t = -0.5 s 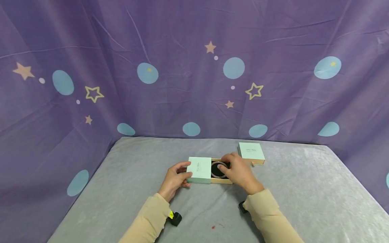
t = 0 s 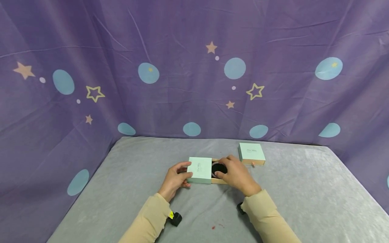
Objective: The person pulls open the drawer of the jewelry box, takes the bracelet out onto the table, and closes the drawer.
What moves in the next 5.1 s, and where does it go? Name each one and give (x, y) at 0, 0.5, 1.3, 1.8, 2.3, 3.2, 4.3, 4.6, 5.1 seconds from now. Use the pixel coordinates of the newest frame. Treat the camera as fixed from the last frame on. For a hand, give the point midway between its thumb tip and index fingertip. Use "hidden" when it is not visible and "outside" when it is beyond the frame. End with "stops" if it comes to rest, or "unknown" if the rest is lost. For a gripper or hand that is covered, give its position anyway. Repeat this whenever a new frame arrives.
pale pink bangle bracelet: (220, 169) (220, 169) (219, 168) (219, 168) (220, 168) (222, 167) (225, 165) (228, 165) (233, 166)
right hand: (212, 169) (211, 169) (210, 170) (209, 170) (210, 169) (213, 168) (215, 163) (218, 165) (222, 166)

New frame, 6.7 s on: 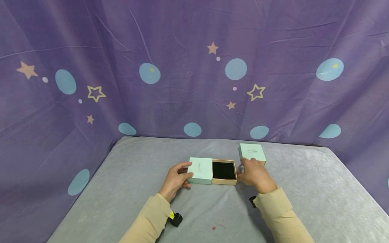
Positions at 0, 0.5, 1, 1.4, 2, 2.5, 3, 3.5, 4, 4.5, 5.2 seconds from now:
right hand: (236, 172) (238, 173) (235, 176) (236, 178) (236, 173) (235, 172) (233, 174) (233, 174) (233, 176) (233, 177) (230, 179)

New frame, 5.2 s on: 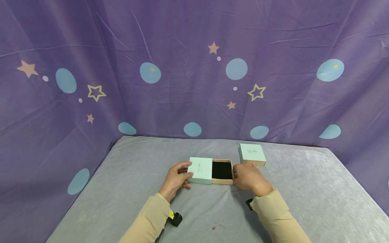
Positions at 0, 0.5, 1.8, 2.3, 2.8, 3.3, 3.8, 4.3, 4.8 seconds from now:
right hand: (230, 179) (231, 176) (229, 175) (227, 175) (226, 175) (225, 175) stops

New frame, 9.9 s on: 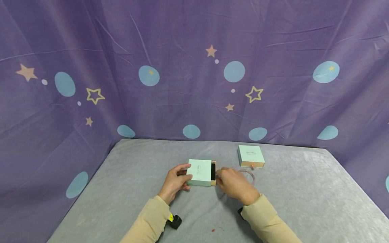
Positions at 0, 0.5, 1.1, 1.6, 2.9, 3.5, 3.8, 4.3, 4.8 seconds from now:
right hand: (214, 181) (213, 181) (211, 182) (211, 182) (209, 181) (209, 181) (209, 181) (208, 180) (208, 175)

